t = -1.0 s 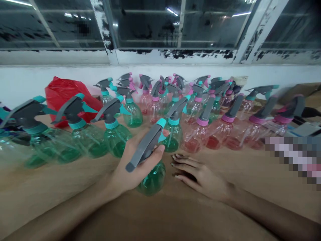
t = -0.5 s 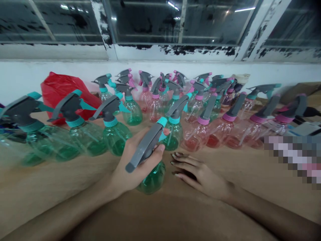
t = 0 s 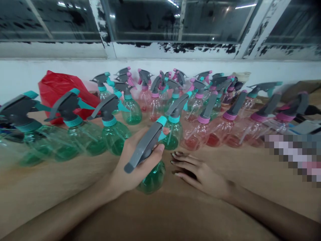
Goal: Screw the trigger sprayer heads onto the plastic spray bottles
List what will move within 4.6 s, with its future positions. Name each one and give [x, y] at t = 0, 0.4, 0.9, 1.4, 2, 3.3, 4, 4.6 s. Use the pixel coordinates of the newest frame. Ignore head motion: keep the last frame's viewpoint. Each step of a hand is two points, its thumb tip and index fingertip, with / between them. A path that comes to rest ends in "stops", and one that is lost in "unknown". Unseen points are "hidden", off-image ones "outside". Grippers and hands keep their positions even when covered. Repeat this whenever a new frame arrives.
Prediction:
left hand: [164, 145]/[167, 132] [163, 146]/[167, 132] [162, 145]/[167, 133] [158, 151]/[166, 148] [154, 151]/[159, 151] [156, 152]/[165, 142] [157, 152]/[165, 142] [158, 149]/[165, 139]

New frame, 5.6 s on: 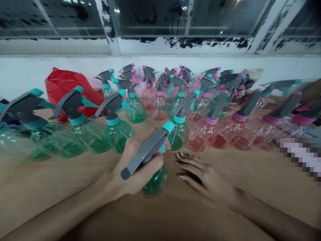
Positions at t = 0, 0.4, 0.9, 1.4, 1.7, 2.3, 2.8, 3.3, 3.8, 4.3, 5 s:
green spray bottle with grey and teal trigger: [151, 165] [153, 164] [153, 163] [153, 163] [153, 164] [152, 163] [153, 163] [153, 163] [153, 169] [154, 170] [154, 173]
left hand: [160, 154]/[166, 152] [161, 151]/[166, 149] [163, 150]/[172, 137] [161, 153]/[173, 140] [159, 152]/[171, 144] [158, 152]/[165, 146] [162, 150]/[167, 141] [161, 153]/[169, 140] [163, 159]/[177, 154] [163, 159]/[173, 159] [175, 156]/[169, 136]
right hand: [184, 178]/[175, 167] [184, 178]/[175, 166] [184, 178]/[175, 167] [184, 178]/[175, 166] [184, 178]/[175, 166] [184, 178]/[176, 167] [184, 178]/[175, 166] [184, 179]/[175, 167] [184, 178]/[175, 167] [184, 179]/[175, 168] [175, 199]/[174, 162]

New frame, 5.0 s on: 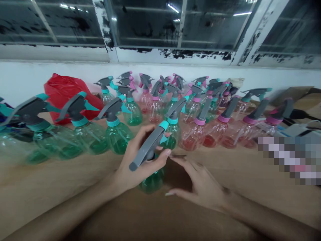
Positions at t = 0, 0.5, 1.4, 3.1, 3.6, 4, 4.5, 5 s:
green spray bottle with grey and teal trigger: [151, 162] [144, 163] [145, 132] [145, 127] stops
green spray bottle with grey and teal trigger: [173, 126] [173, 126] [173, 126] [172, 161] [170, 168] [164, 157] stops
left hand: [168, 151]/[163, 134] [158, 173]/[145, 132] [133, 173]/[141, 171] [175, 165]/[168, 141] [183, 162]/[185, 153] [171, 149]/[170, 150] [169, 150]/[167, 150] [171, 151]/[177, 144]
right hand: [170, 192]/[168, 159] [149, 177]/[154, 157] [143, 140]/[150, 123] [170, 184]/[179, 158] [166, 209]/[169, 162] [188, 186]/[181, 163] [187, 181]/[179, 163] [188, 179]/[179, 164]

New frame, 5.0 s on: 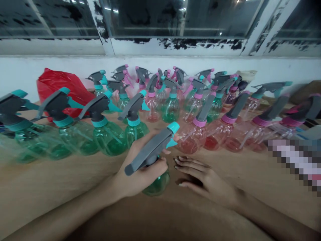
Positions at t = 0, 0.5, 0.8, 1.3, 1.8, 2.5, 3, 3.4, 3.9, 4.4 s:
left hand: [162, 159]/[169, 151] [163, 158]/[166, 156] [163, 158]/[165, 156] [164, 159]/[165, 157] [159, 158]/[164, 155] [161, 158]/[160, 160] [163, 158]/[166, 158] [165, 158]/[165, 159] [161, 160]/[162, 159] [162, 158]/[168, 155]

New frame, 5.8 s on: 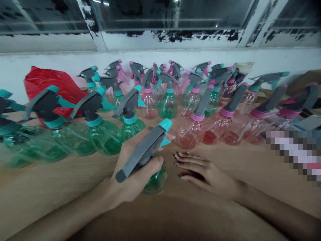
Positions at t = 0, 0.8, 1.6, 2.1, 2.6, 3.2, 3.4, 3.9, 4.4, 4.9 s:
green spray bottle with grey and teal trigger: [150, 161] [150, 161] [150, 160] [149, 162] [149, 160] [150, 160] [150, 160] [152, 164] [156, 144] [159, 129]
left hand: [158, 155]/[167, 148] [163, 152]/[160, 155] [161, 152]/[161, 152] [159, 155]/[173, 146] [160, 152]/[161, 152] [160, 151]/[165, 141] [166, 148]/[165, 135] [179, 171]/[164, 129] [128, 191]/[129, 169] [124, 187]/[128, 171]
right hand: [185, 180]/[175, 166] [185, 180]/[175, 166] [185, 180]/[175, 166] [185, 180]/[175, 166] [185, 180]/[175, 167] [181, 185]/[173, 162] [173, 191]/[170, 154] [155, 184]/[154, 163] [157, 156]/[170, 135] [158, 138]/[171, 128]

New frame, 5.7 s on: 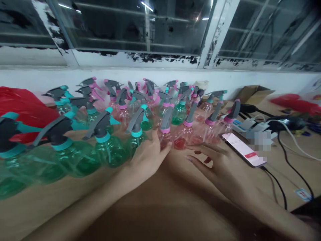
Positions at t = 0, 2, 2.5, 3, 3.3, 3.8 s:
pink spray bottle with grey and pink trigger: [165, 133] [130, 180] [129, 177] [128, 176] stops
left hand: [170, 143]/[158, 131] [136, 167]/[139, 165] [137, 168]/[145, 166] unknown
right hand: [190, 156]/[186, 150] [163, 177]/[158, 163] [164, 178]/[158, 164] stops

